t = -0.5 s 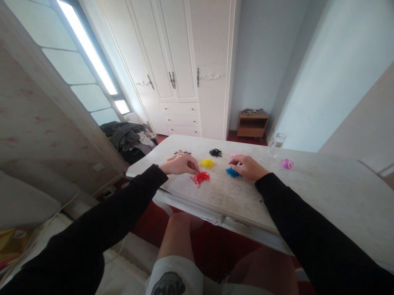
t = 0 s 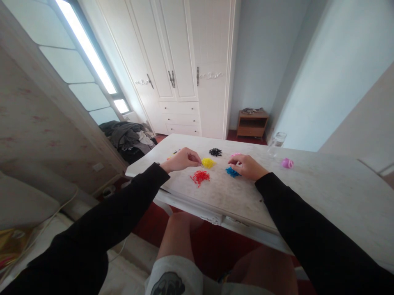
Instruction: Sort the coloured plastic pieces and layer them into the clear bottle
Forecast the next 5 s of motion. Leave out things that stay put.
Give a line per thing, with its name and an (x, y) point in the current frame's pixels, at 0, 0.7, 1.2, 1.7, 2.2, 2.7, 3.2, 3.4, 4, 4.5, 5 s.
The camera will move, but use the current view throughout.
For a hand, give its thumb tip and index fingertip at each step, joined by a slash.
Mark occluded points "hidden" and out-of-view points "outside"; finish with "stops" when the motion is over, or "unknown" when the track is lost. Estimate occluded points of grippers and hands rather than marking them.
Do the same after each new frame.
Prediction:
left hand: (201, 165)/(200, 164) (214, 149)/(214, 146) (229, 156)/(228, 149) (230, 158)/(229, 152) (201, 142)/(199, 143) (176, 159)/(174, 159) (178, 161)/(176, 162) (176, 159)/(174, 160) (178, 158)/(177, 159) (181, 156)/(179, 158) (181, 154)/(179, 157)

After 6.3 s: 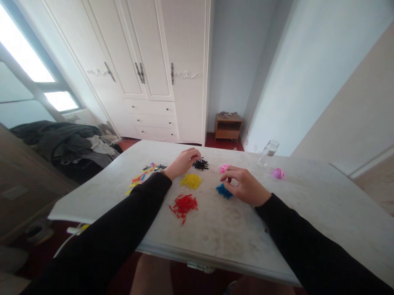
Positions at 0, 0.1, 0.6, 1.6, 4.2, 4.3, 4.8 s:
left hand: (199, 157)/(199, 161) (198, 157)/(199, 161) (199, 159)/(201, 162) (212, 167)/(210, 168) (194, 160)/(195, 160) (191, 157)/(192, 156) (146, 163)/(143, 164)
right hand: (224, 183)/(222, 186) (224, 183)/(221, 187) (223, 186)/(220, 188) (224, 177)/(217, 172) unknown

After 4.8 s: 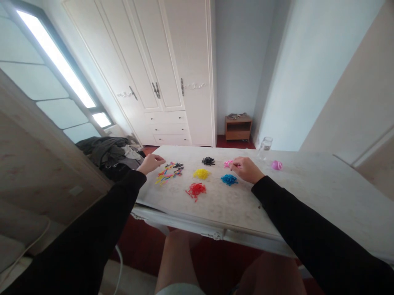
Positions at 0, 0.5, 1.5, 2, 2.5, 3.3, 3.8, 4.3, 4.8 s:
left hand: (166, 161)/(164, 163) (166, 167)/(164, 168) (164, 166)/(163, 167) (165, 168)/(163, 169) (160, 174)/(158, 174) (160, 172)/(159, 172) (164, 172)/(161, 172) (187, 172)/(186, 171) (200, 172)/(199, 172)

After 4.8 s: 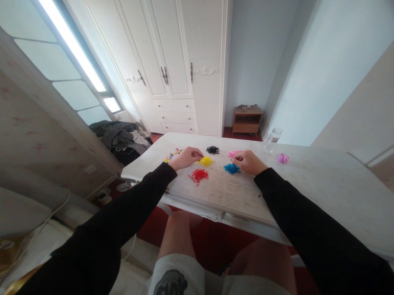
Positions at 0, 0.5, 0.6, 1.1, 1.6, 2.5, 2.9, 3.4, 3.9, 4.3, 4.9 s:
small blue plastic piece: hidden hidden hidden hidden hidden hidden hidden (225, 156) (226, 155) (228, 157) (231, 162)
left hand: (203, 159)/(203, 159) (200, 169)/(201, 170) (200, 170)/(201, 171) (212, 148)/(210, 146) (189, 145)/(188, 145) (179, 151)/(178, 151) (190, 152)/(190, 150) (225, 159)/(223, 157) (218, 156)/(218, 154) (207, 157)/(210, 158) (208, 152)/(208, 155)
right hand: (231, 159)/(239, 166) (231, 159)/(240, 166) (231, 159)/(239, 166) (231, 159)/(237, 166) (231, 159)/(239, 166) (232, 159)/(240, 166) (232, 159)/(239, 166) (226, 159)/(226, 157) (230, 156)/(229, 157) (232, 157)/(230, 158) (233, 162)/(232, 163)

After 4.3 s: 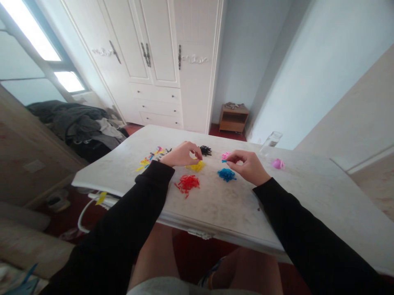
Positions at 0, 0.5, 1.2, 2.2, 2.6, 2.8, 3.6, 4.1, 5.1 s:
left hand: (198, 160)/(202, 161) (199, 155)/(200, 157) (200, 155)/(200, 158) (198, 154)/(198, 156) (197, 181)/(195, 170) (199, 187)/(201, 179) (166, 154)/(166, 154) (169, 159)/(169, 159) (167, 151)/(167, 150)
right hand: (229, 163)/(226, 163) (229, 168)/(227, 168) (226, 175)/(219, 173) (222, 171)/(220, 170) (224, 167)/(221, 167) (224, 167)/(221, 168) (224, 167)/(222, 169) stops

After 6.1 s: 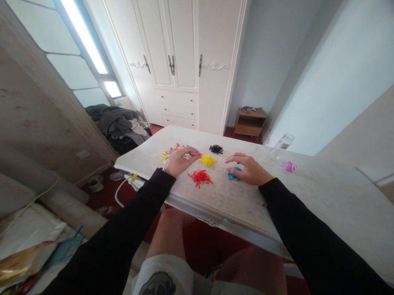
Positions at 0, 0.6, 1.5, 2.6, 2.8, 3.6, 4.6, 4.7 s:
left hand: (200, 156)/(197, 155) (208, 163)/(206, 162) (208, 163)/(207, 164) (186, 146)/(188, 146) (176, 146)/(180, 145) (180, 151)/(182, 152) (179, 155)/(183, 154) (179, 155)/(183, 153)
right hand: (228, 169)/(223, 166) (215, 184)/(206, 165) (217, 175)/(210, 168) (245, 156)/(242, 155) (245, 156)/(243, 156) (243, 156)/(242, 158) stops

